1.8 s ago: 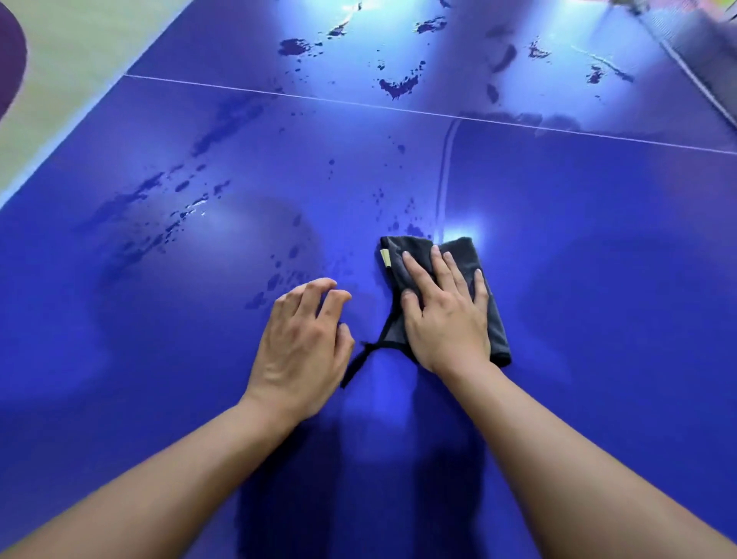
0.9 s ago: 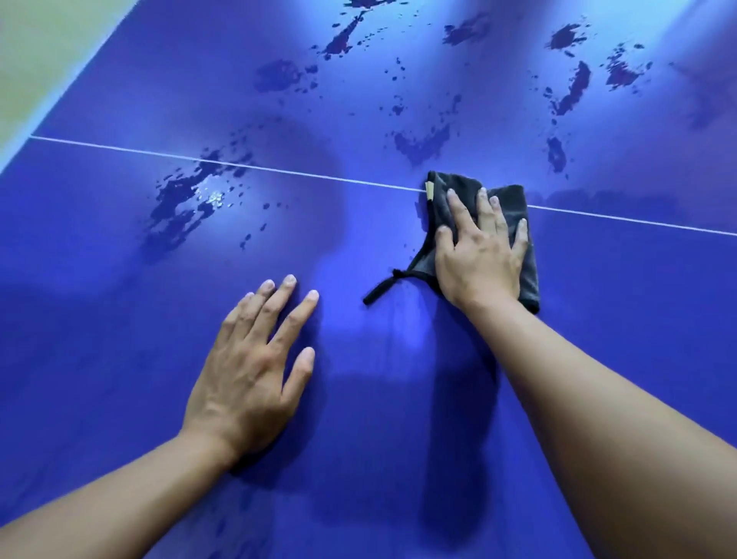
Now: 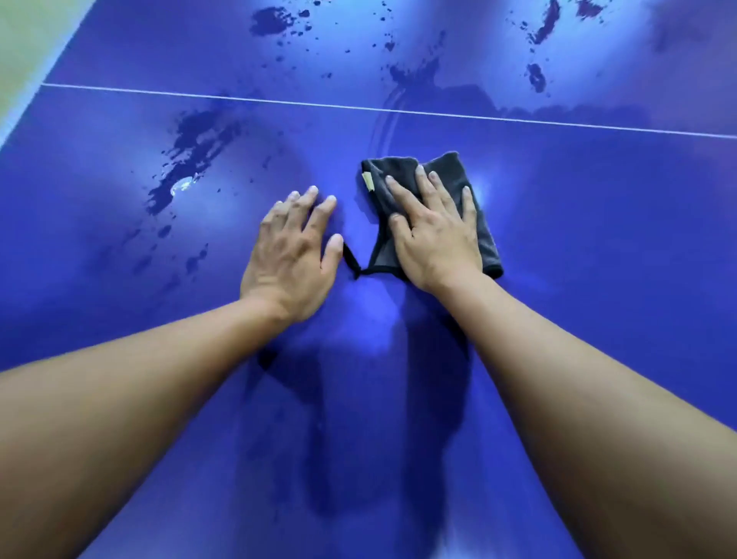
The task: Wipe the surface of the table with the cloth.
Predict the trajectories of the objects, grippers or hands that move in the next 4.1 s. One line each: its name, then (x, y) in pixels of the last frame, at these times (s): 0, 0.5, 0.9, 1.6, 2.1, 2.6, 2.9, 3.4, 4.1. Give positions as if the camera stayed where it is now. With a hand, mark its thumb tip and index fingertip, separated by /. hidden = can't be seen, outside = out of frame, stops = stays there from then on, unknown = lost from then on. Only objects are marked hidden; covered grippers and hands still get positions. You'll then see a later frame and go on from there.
dark gray cloth: (426, 216) (417, 395) outside outside (380, 311) (394, 146) (388, 124) (332, 237) outside
left hand: (333, 236)/(325, 201) outside/(258, 494) outside outside (249, 322)/(252, 276) (265, 271)/(266, 229) (264, 267)/(264, 227) (249, 257)/(247, 217) outside
right hand: (397, 213)/(392, 176) (382, 389)/(378, 333) outside outside/(303, 543) (343, 301)/(346, 251) (366, 137)/(367, 107) (363, 118)/(362, 91) (301, 241)/(296, 200) outside

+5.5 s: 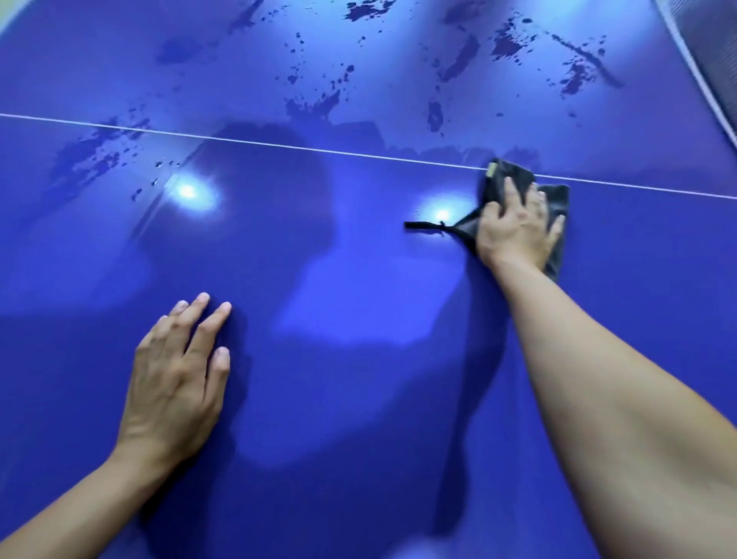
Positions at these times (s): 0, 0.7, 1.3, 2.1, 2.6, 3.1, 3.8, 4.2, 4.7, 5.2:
dark gray cloth: (518, 221) (262, 194) (341, 263) (217, 328) (367, 393) (355, 464) outside outside outside outside
left hand: (218, 348)/(220, 311) (115, 402)/(130, 348) (112, 401)/(127, 347) (57, 488)/(69, 430) outside outside outside outside outside outside
right hand: (493, 207)/(511, 184) (230, 188)/(239, 153) (307, 257)/(322, 219) (172, 338)/(185, 286) (337, 393)/(350, 341) (322, 459)/(341, 402) outside/(220, 513) outside outside outside

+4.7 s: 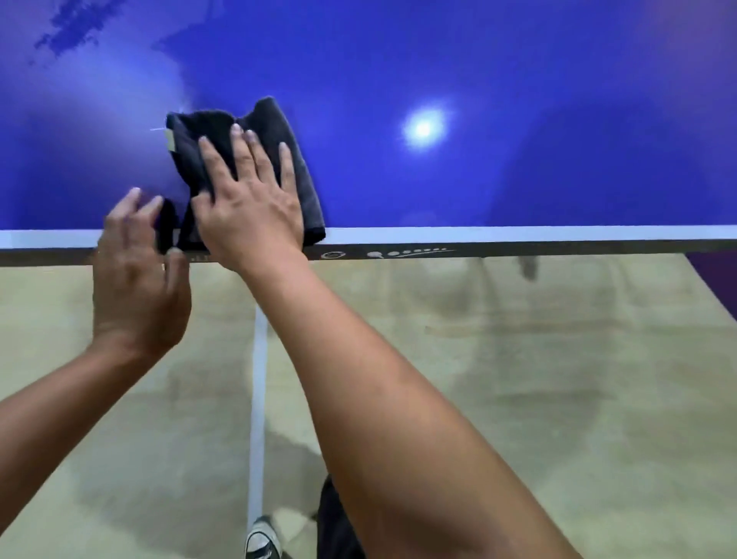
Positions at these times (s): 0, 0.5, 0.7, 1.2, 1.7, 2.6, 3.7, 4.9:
dark gray cloth: (242, 176) (507, 193) (430, 186) (174, 155) (204, 3) outside (39, 210) outside
left hand: (169, 246)/(153, 200) (190, 267)/(170, 212) (162, 256)/(158, 213) (25, 180)/(40, 152) outside outside outside outside
right hand: (206, 195)/(211, 144) (478, 188)/(500, 155) (399, 186)/(423, 146) (138, 163)/(143, 110) (172, 1)/outside outside (1, 223)/(2, 173) outside

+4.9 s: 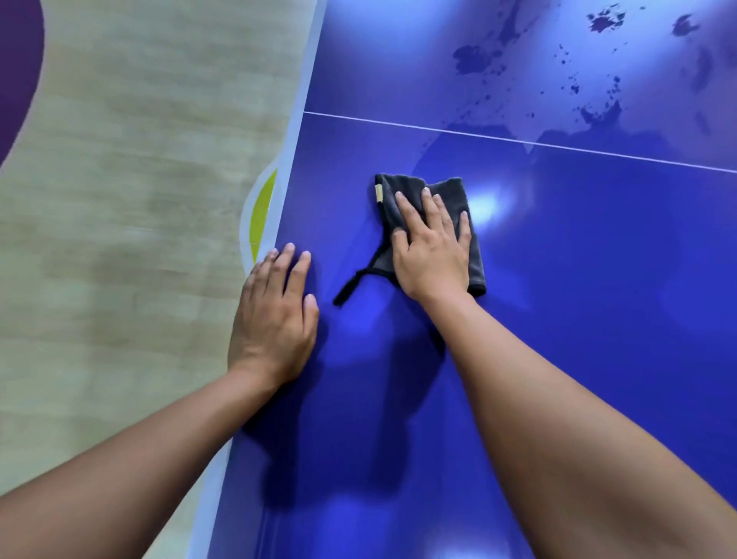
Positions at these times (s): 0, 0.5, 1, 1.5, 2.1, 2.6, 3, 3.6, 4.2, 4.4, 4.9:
dark gray cloth: (427, 233) (376, 129) (325, 197) (261, 480) outside (330, 264) (348, 158) (556, 192) (319, 162) (488, 186) (483, 216)
left hand: (305, 295)/(298, 257) (310, 287)/(304, 251) (293, 304)/(293, 282) outside outside (296, 418)/(288, 377) (326, 275)/(314, 251) (329, 275)/(316, 251) (320, 282)/(311, 248) (320, 282)/(311, 249) (318, 280)/(320, 250)
right hand: (403, 229)/(404, 193) (354, 131)/(345, 105) (306, 206)/(282, 181) (231, 509)/(202, 462) outside (301, 269)/(298, 231) (325, 157)/(325, 128) (531, 183)/(551, 160) (299, 167)/(294, 136) (466, 181)/(478, 152) (458, 210)/(471, 175)

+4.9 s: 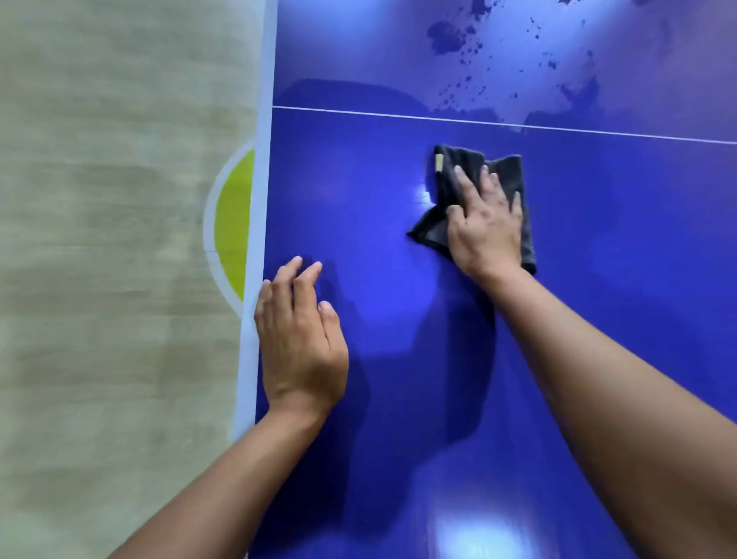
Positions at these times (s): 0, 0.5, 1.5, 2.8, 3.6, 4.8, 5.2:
dark gray cloth: (481, 210) (383, 252) (285, 394) (386, 526) outside outside outside
left hand: (318, 305)/(315, 269) (336, 546)/(322, 473) outside outside outside outside outside
right hand: (455, 205)/(464, 167) (356, 267)/(348, 221) (251, 421)/(238, 361) (348, 551)/(345, 480) outside outside outside

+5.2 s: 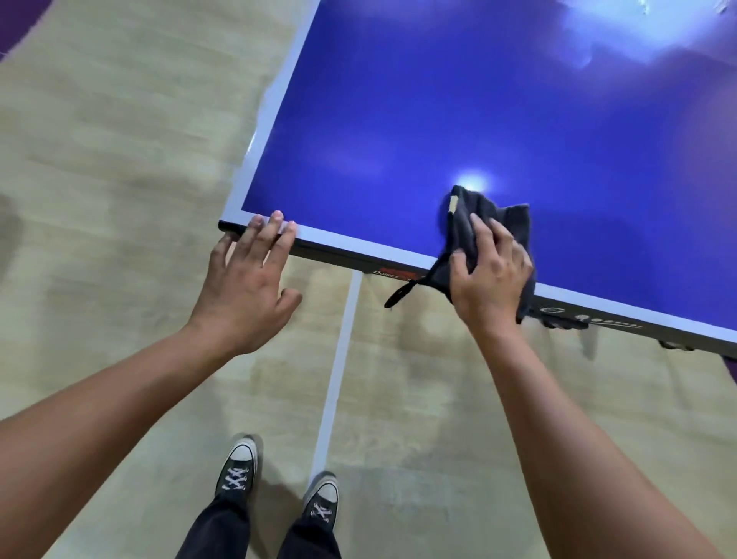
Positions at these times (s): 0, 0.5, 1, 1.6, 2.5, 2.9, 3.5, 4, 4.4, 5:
dark gray cloth: (485, 250) (376, 260) (234, 202) outside outside outside outside outside outside outside
left hand: (289, 285)/(285, 226) (250, 292)/(263, 240) outside/(22, 238) outside outside outside outside outside outside outside
right hand: (461, 250)/(477, 220) (365, 257)/(357, 224) (242, 211)/(254, 155) outside outside outside outside outside outside outside

